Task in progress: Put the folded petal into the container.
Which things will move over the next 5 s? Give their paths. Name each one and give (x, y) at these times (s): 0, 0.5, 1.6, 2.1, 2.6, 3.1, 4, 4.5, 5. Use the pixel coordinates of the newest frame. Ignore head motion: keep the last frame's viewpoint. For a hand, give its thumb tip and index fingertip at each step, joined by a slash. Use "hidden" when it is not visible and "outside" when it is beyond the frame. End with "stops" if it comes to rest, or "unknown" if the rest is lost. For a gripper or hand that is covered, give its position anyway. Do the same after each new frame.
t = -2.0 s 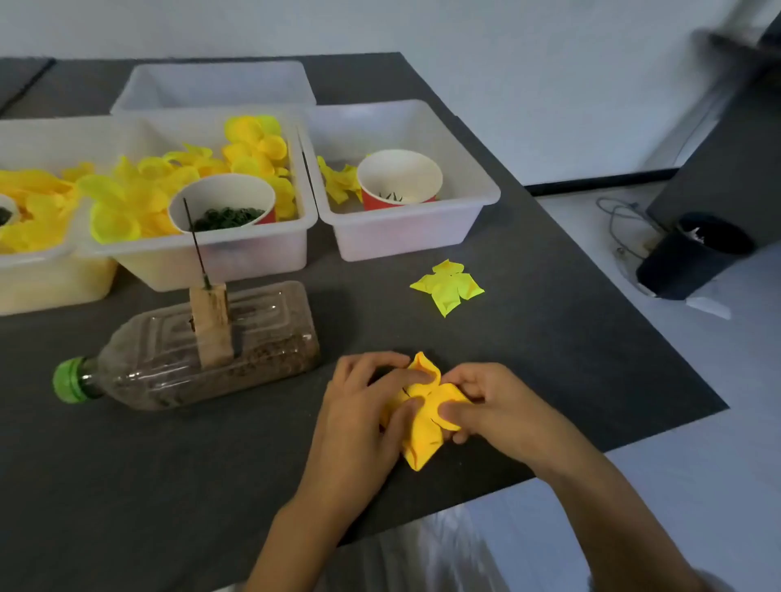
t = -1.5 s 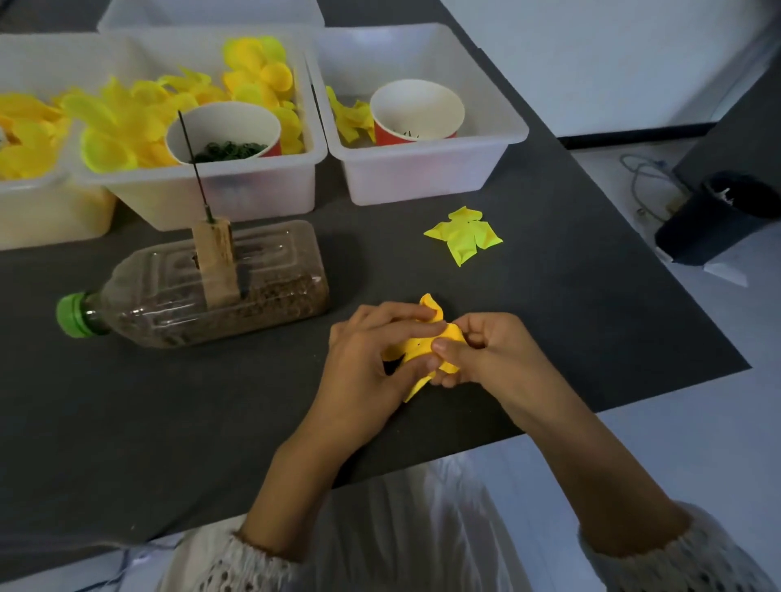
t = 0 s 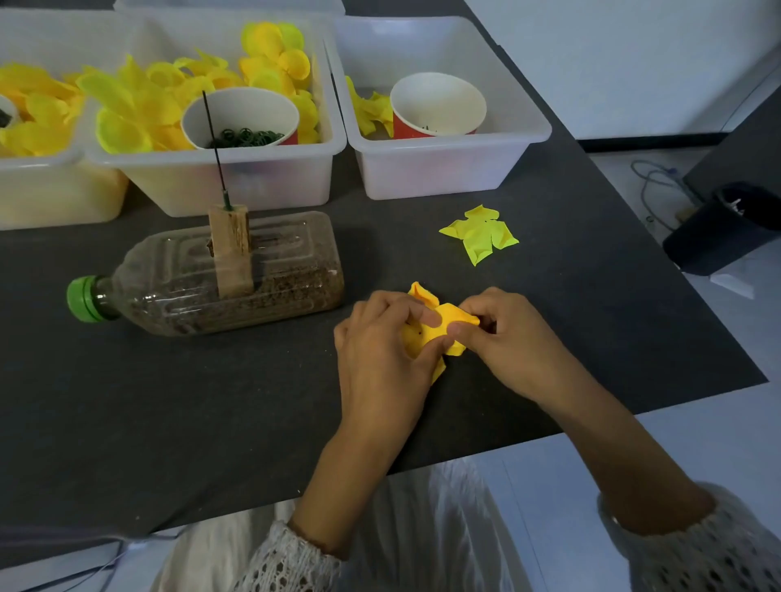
stack of yellow-orange fabric petals: (436, 328) (439, 334) (522, 318) (507, 314) (490, 320) (472, 321) (471, 325) (477, 331) (467, 324)
yellow fabric petal: hidden hidden (432, 255) outside hidden hidden hidden hidden hidden
left hand: (451, 339)/(438, 322) (458, 342)/(441, 322) (410, 247)/(414, 270) outside/(405, 8) (480, 312)/(496, 301) (462, 343)/(473, 310) (472, 331)/(468, 311) (455, 306)/(457, 318) (444, 303)/(450, 315)
right hand: (443, 321)/(449, 330) (448, 323)/(469, 343) (545, 296)/(559, 334) (526, 323)/(538, 346) (485, 314)/(493, 339) (475, 330)/(475, 341) (461, 315)/(486, 333) (466, 304)/(492, 337) (474, 320)/(491, 327)

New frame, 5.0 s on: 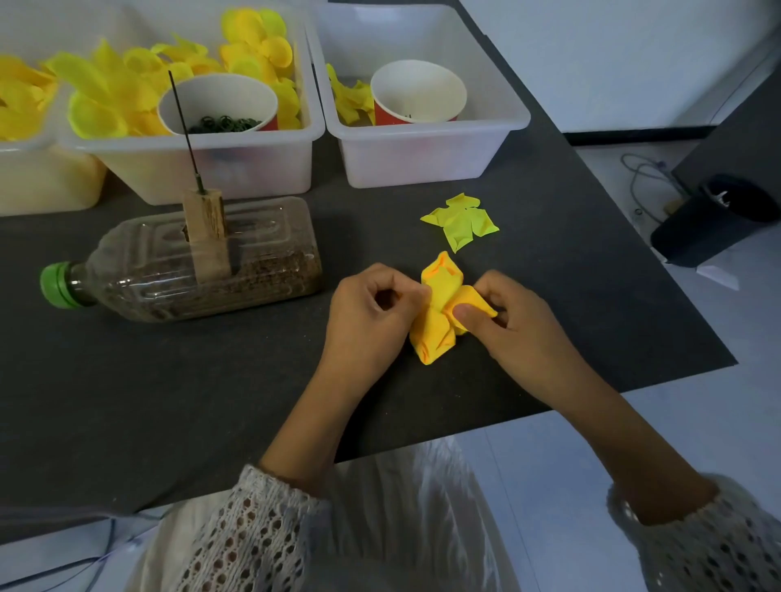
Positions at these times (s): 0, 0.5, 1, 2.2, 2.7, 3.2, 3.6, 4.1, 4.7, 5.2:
stack of yellow-orange fabric petals: (444, 308) (451, 315) (463, 317) (485, 332) (469, 324) (471, 322) (473, 320) (472, 321) (465, 319) (477, 318)
left hand: (422, 288)/(427, 299) (432, 296)/(434, 307) (368, 185)/(387, 183) (502, 318)/(492, 298) (455, 290)/(436, 312) (468, 295)/(445, 317) (476, 300)/(456, 307) (466, 302)/(455, 305) (457, 296)/(443, 300) (489, 293)/(442, 304)
right hand: (450, 304)/(468, 311) (460, 313)/(458, 300) (487, 322)/(487, 321) (483, 313)/(484, 311) (482, 309)/(480, 309) (481, 309)/(482, 309) (481, 307)/(477, 308) (502, 294)/(477, 311) (476, 288)/(476, 312) (501, 290)/(494, 309)

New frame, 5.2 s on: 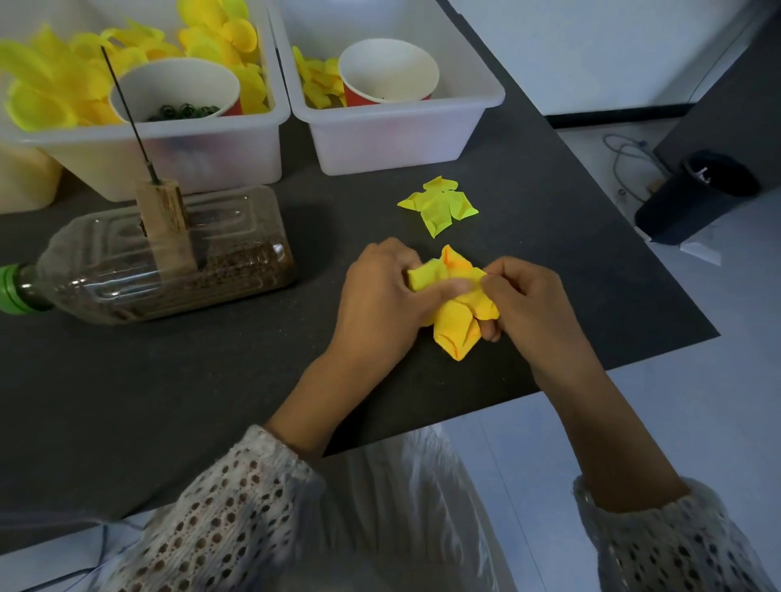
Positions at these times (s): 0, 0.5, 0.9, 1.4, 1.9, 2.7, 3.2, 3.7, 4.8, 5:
stack of yellow-orange fabric petals: (458, 303) (484, 297) (479, 295) (478, 297) (479, 300) (473, 301) (460, 295) (436, 305) stops
yellow fabric petal: (433, 277) (381, 137) outside hidden hidden hidden hidden hidden hidden hidden
yellow fabric petal: hidden hidden hidden (497, 282) (465, 279) (350, 4) hidden hidden hidden hidden
left hand: (467, 276)/(421, 290) (363, 106)/(375, 136) outside (491, 273)/(447, 285) (476, 252)/(455, 269) outside (419, 199)/(429, 201) (433, 305)/(430, 294) (442, 305)/(440, 285) (440, 306)/(438, 286)
right hand: (481, 273)/(474, 292) (519, 277)/(509, 294) (504, 281)/(499, 296) (525, 272)/(489, 292) (496, 291)/(483, 287) (503, 291)/(484, 288) (492, 289)/(477, 269) (442, 321)/(441, 296) (446, 309)/(457, 323) (440, 308)/(454, 322)

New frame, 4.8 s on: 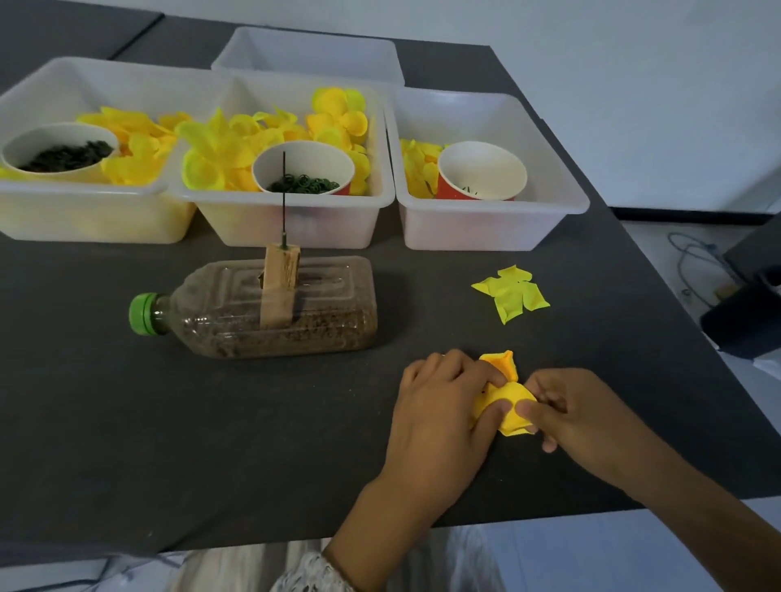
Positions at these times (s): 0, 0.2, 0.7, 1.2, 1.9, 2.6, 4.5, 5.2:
stack of yellow-orange fabric petals: (505, 395) (503, 395) (484, 393) (482, 402) (517, 417) (498, 395) (511, 381) (503, 365)
yellow fabric petal: hidden hidden hidden hidden (429, 356) (461, 370) (486, 131) (486, 131)
left hand: (512, 398)/(510, 376) (510, 398)/(509, 377) (474, 386)/(491, 377) (460, 375)/(471, 378) (407, 340)/(421, 357) (441, 355)/(464, 340) (498, 32)/(443, 6) (500, 392)/(505, 359)
right hand: (512, 400)/(523, 417) (506, 397)/(520, 415) (478, 385)/(506, 410) (479, 384)/(504, 415) (545, 417)/(567, 453) (497, 381)/(540, 424) (527, 392)/(542, 428) (500, 373)/(494, 398)

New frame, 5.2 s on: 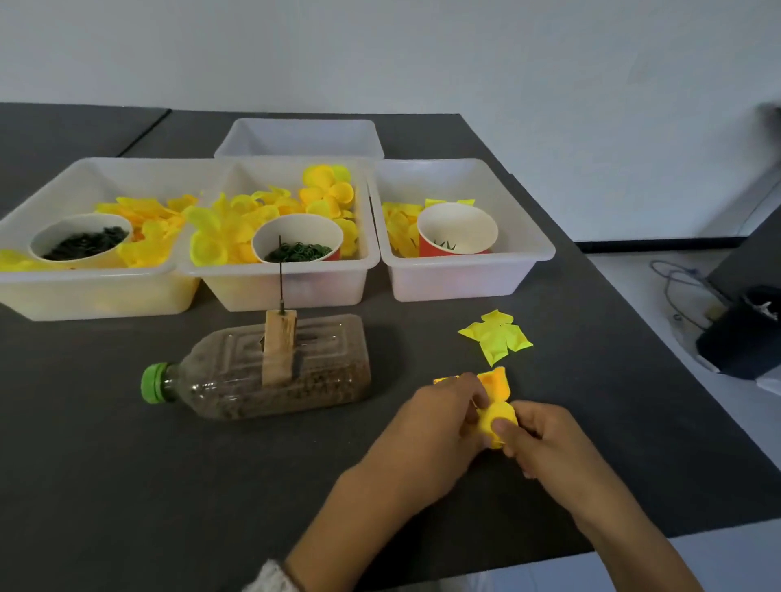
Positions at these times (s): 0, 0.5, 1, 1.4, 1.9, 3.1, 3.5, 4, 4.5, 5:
stack of yellow-orange fabric petals: (492, 406) (488, 414) (501, 404) (501, 421) (512, 398) (489, 441) (486, 445) (490, 436) (471, 416) (490, 431)
yellow fabric petal: hidden hidden (467, 325) (444, 184) (448, 200) (448, 200) (448, 200) hidden hidden hidden
yellow fabric petal: hidden hidden hidden hidden hidden (472, 380) (464, 329) (444, 265) (424, 203) (424, 203)
left hand: (491, 433)/(492, 401) (485, 397)/(482, 404) (448, 310)/(461, 316) (429, 182)/(431, 187) (410, 176)/(413, 175) (472, 370)/(471, 388) (441, 312)/(453, 324) unknown
right hand: (490, 415)/(487, 440) (483, 388)/(507, 433) (516, 403)/(531, 449) (518, 419)/(516, 455) (522, 416)/(510, 419) (499, 412)/(516, 455) (495, 428)/(517, 468) (498, 415)/(515, 457) (496, 427)/(486, 439) (496, 403)/(497, 438)

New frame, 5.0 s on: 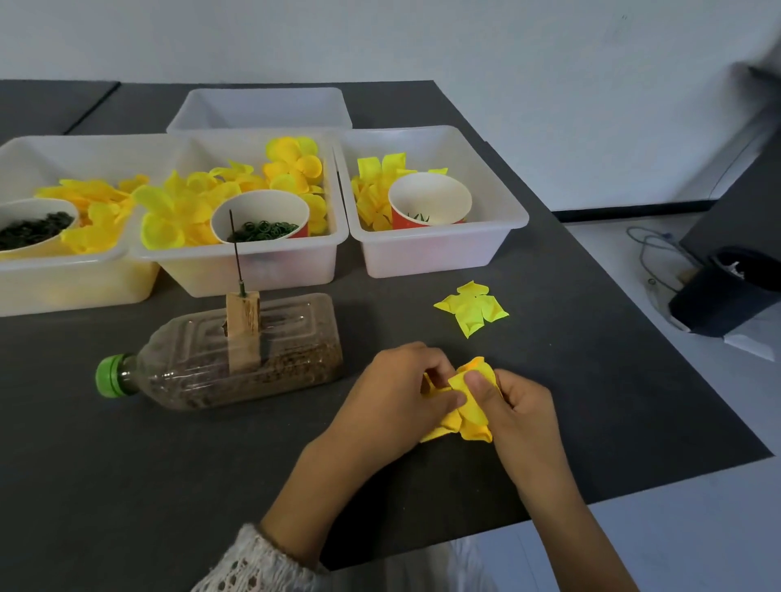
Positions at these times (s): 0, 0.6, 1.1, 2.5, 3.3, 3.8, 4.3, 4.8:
stack of yellow-orange fabric petals: (465, 402) (455, 403) (451, 407) (438, 386) (469, 357) (465, 347) (467, 345) (467, 356)
yellow fabric petal: hidden (441, 337) (425, 245) hidden hidden hidden hidden hidden
yellow fabric petal: hidden hidden hidden hidden (459, 329) (411, 228) (400, 152) (375, 149)
left hand: (466, 390)/(461, 382) (446, 315)/(443, 338) (402, 238)/(425, 257) (436, 187)/(447, 188) (452, 319)/(440, 320) (398, 214)/(410, 224) (396, 122)/(373, 137) (420, 334)/(447, 317)
right hand: (469, 374)/(472, 408) (466, 385)/(491, 426) (468, 387)/(486, 425) (463, 392)/(458, 399) (464, 378)/(483, 379) (483, 383)/(473, 414) (484, 380)/(470, 408) (488, 379)/(471, 388)

